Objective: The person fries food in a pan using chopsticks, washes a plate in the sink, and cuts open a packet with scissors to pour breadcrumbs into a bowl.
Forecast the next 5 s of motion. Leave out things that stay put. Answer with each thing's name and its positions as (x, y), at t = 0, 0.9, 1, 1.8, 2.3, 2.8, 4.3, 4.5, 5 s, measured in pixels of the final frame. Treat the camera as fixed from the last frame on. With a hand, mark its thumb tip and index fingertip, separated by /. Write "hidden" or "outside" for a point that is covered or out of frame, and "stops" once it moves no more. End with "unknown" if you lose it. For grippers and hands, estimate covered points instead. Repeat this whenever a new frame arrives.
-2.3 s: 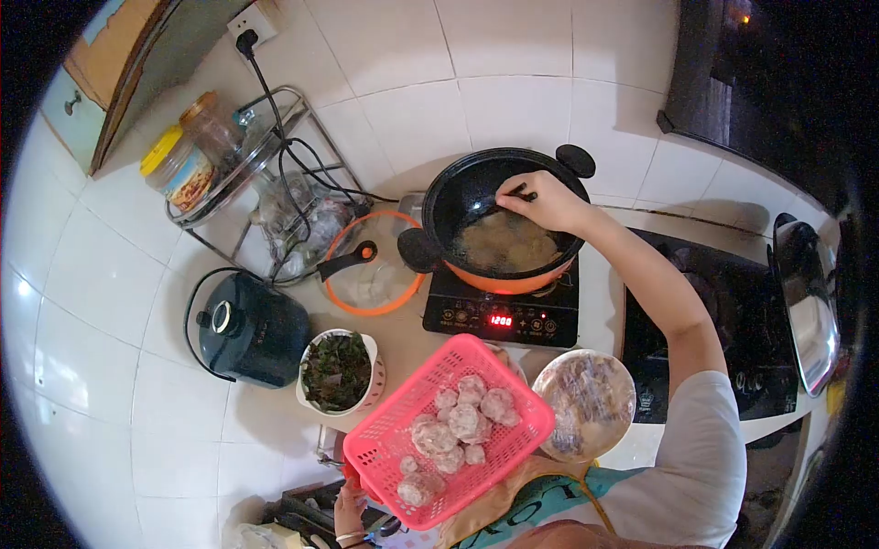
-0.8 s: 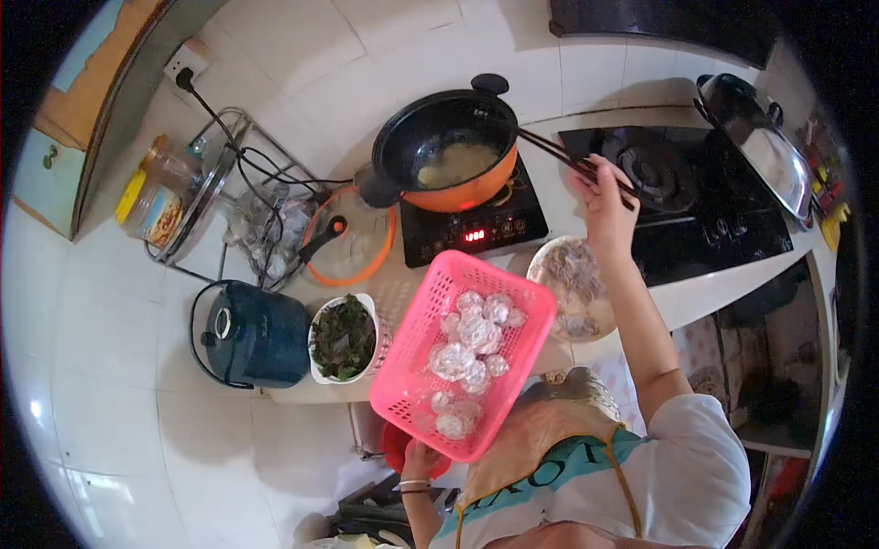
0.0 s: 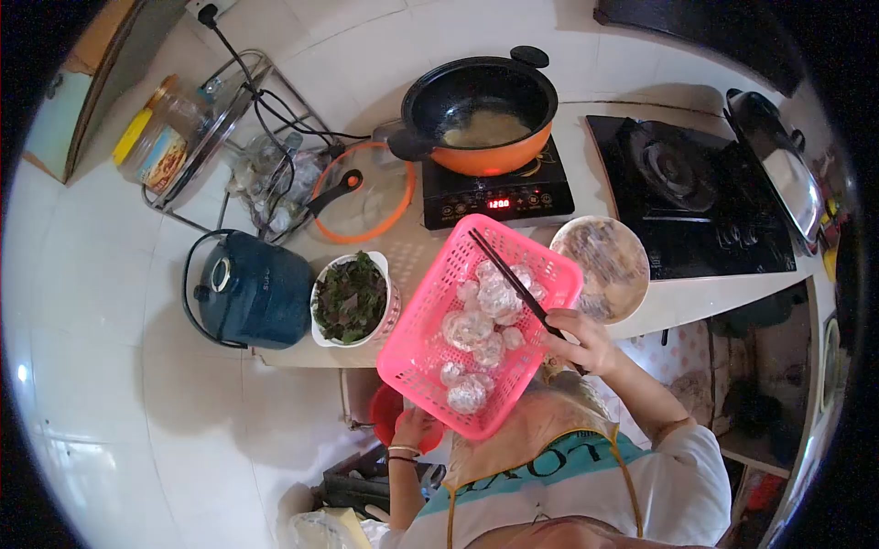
left hand: (427, 408)/(431, 408) (417, 414)/(424, 413) (416, 420)/(425, 419) (454, 445)/(449, 438) (444, 439)/(441, 439) (457, 404)/(455, 407) (803, 432)/(800, 430) (814, 414)/(809, 412) unknown
right hand: (554, 351)/(543, 337) (591, 310)/(568, 285) (602, 262)/(583, 227) (585, 228)/(579, 195) (567, 221)/(555, 192) (655, 355)/(675, 328) unknown

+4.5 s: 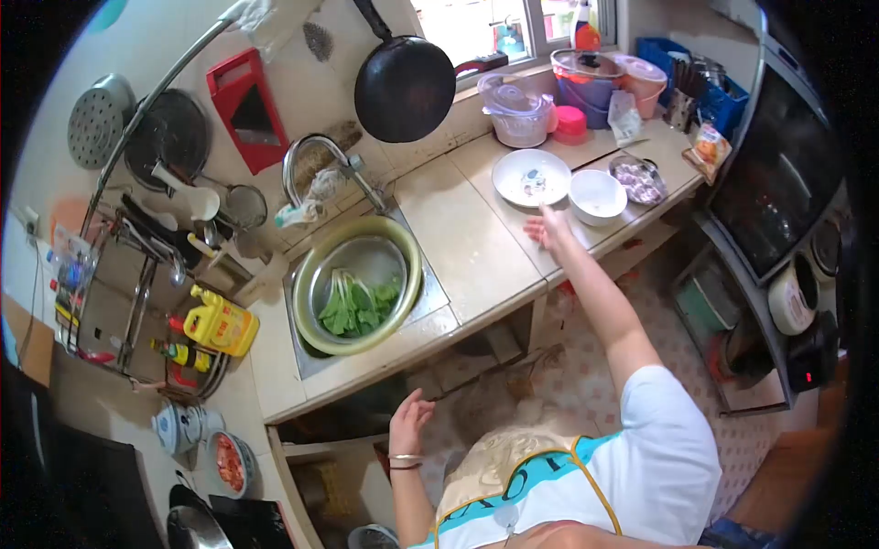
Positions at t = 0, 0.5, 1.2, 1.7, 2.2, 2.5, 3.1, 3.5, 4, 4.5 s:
white plate with cartoon print: (532, 178) (446, 218) (341, 276) (344, 281) (336, 276) (336, 280) (328, 287) (332, 279) (333, 279) (318, 289)
faucet handle: (354, 163) (354, 163) (378, 166) (356, 163) stops
left hand: (414, 399)/(418, 389) (386, 313)/(395, 306) (337, 302)/(351, 297) (344, 302)/(356, 297) (340, 301)/(356, 294) (337, 300)/(345, 295) (333, 306)/(338, 300) (336, 307)/(350, 299) (337, 306)/(352, 296) (332, 308)/(335, 303)
right hand: (540, 201)/(531, 213) (484, 243)/(478, 251) (389, 178)/(388, 184) (347, 309)/(343, 296) (345, 308)/(344, 303) (367, 282)/(370, 278) (367, 294)/(365, 292) (347, 306)/(340, 305) (347, 310)/(340, 310) (351, 297)/(350, 294)

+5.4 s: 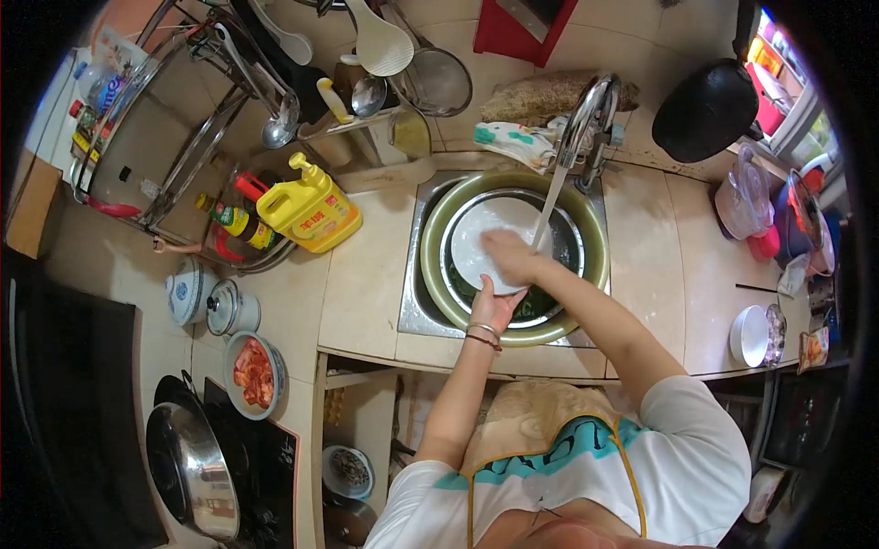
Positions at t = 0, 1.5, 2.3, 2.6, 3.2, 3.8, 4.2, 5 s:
white plate with cartoon print: (501, 244) (440, 261) (589, 315) (614, 327) (629, 331) (664, 318) (671, 270) (679, 317)
white bowl: (750, 335) (750, 335) (752, 339) (747, 307) (706, 243) (735, 287) (745, 321) (748, 328)
left hand: (484, 271)/(503, 265) (389, 282)/(381, 265) (547, 331)/(544, 311) (576, 352)/(568, 335) (599, 360)/(587, 342) (637, 330)/(633, 322) (633, 287)/(631, 273) (656, 323)/(654, 322)
right hand: (496, 262)/(485, 243) (595, 232)/(599, 203) (751, 361)/(738, 361) (745, 333)/(735, 334) (720, 263)/(709, 272) (740, 310)/(731, 317) (746, 344)/(737, 346) (651, 466)/(655, 466)

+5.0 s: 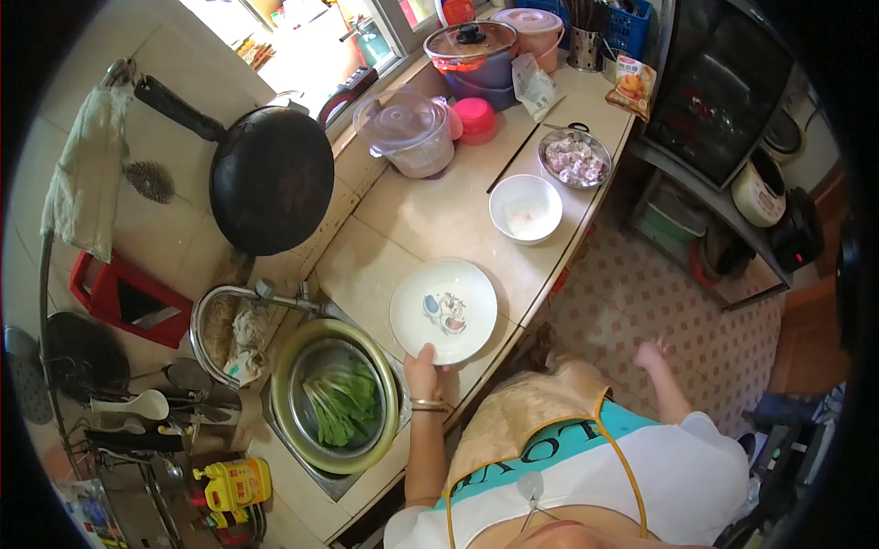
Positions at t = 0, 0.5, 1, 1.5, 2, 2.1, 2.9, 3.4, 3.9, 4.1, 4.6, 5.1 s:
white plate with cartoon print: (444, 312) (454, 294) stops
orange breadcrumb packet: (632, 85) (632, 85) (632, 85) (632, 85) (634, 83) (632, 87) (676, 110) (668, 173) (659, 200) (651, 211) (627, 221) (619, 217)
pink binder clip: hidden hidden hidden hidden hidden hidden (694, 95) (689, 139) (667, 175) (656, 159) (630, 128) (610, 105)
left hand: (430, 342)/(435, 337) (429, 323)/(442, 340) (576, 388)/(585, 386) (640, 324)/(644, 335) (645, 89)/(617, 72) (635, 79)/(613, 73) (688, 119)/(668, 103) (687, 170)/(669, 164) (677, 205)/(661, 205) (665, 215)/(647, 217) (643, 221)/(621, 223) (639, 221)/(628, 233)
right hand: (626, 358)/(634, 349) (628, 399)/(629, 400) (621, 359)/(612, 364) (678, 296)/(679, 303) (707, 273)/(706, 276) (701, 276)/(701, 279) (706, 94)/(700, 92) (696, 128)/(684, 129) (674, 171)/(666, 176) (654, 135)/(646, 134) (613, 107)/(610, 96) (628, 192)/(621, 195)

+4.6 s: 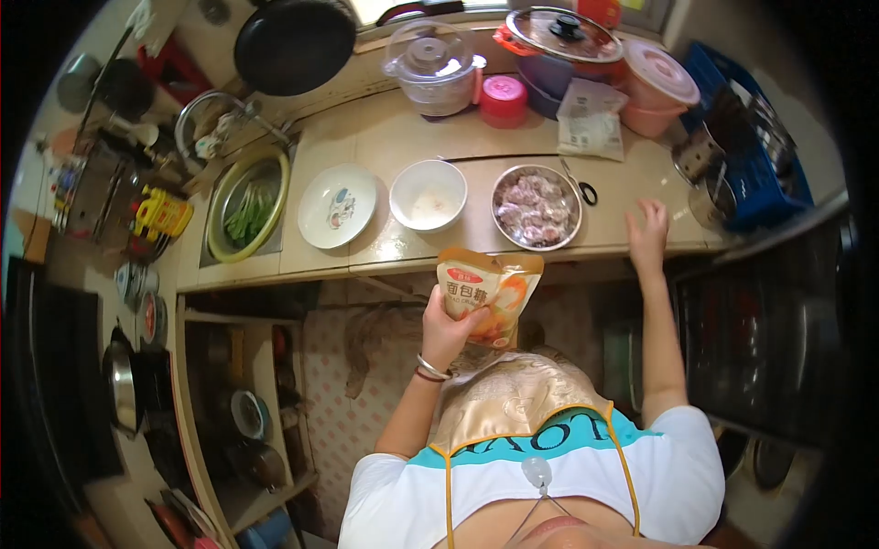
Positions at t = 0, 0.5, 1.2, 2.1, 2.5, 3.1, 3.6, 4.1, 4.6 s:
orange breadcrumb packet: (488, 295) (465, 279) (398, 297) (393, 265) (388, 279) (562, 218) (654, 153) (654, 198) (652, 201)
pink binder clip: (630, 246) (653, 215) stops
black-handled scissors: (582, 188) (582, 188) (582, 188) (582, 188) (582, 188) (581, 181) (668, 205) (697, 271) (695, 257)
left hand: (484, 308)/(465, 287) (473, 302)/(433, 293) (380, 280)/(375, 273) (371, 238)/(370, 235) (363, 256)/(362, 252) (539, 217)/(540, 209) (644, 163)/(647, 148) (669, 220)/(678, 201) (668, 228)/(686, 214)
right hand: (634, 211)/(643, 199) (486, 270)/(479, 264) (378, 286)/(375, 271) (389, 219)/(395, 218) (406, 254)/(416, 249) (589, 196)/(596, 191) (672, 212)/(673, 214) (692, 276)/(695, 275) (691, 259)/(694, 266)

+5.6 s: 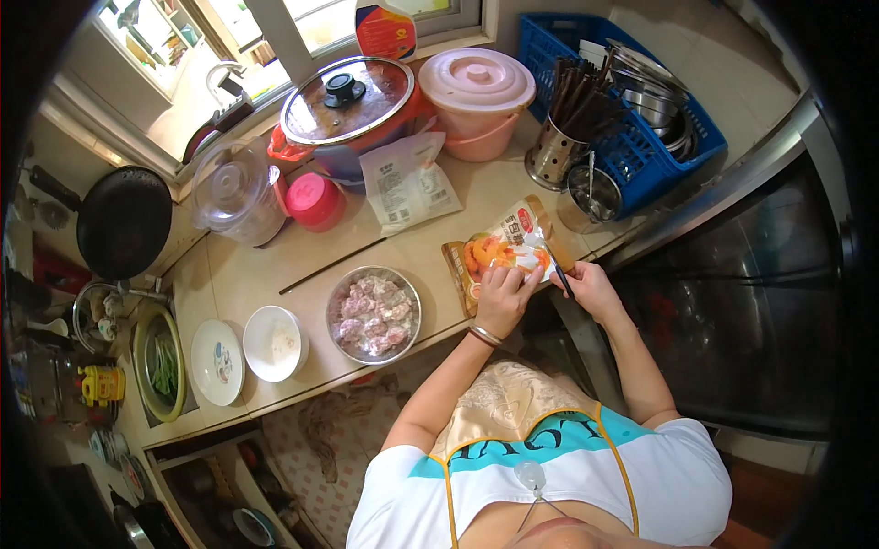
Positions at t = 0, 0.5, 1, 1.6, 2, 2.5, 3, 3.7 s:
orange breadcrumb packet: (504, 251) (502, 246) (483, 220) (378, 288) (338, 393) (306, 390) (285, 352) (289, 346)
black-handled scissors: (559, 272) (554, 262) (553, 259) (553, 244) (554, 235) stops
left hand: (527, 288)/(542, 267) (522, 282)/(537, 263) (458, 227)/(458, 211) (349, 322)/(346, 306) (343, 395)/(331, 396) (323, 399)/(300, 357) (288, 358)/(286, 329) (275, 350)/(283, 322)
right hand: (550, 276)/(562, 286) (546, 265)/(552, 275) (552, 271)/(557, 260) (456, 277)/(450, 221) (355, 404)/(334, 396) (298, 374)/(295, 374) (228, 334)/(232, 326) (236, 335)/(243, 325)

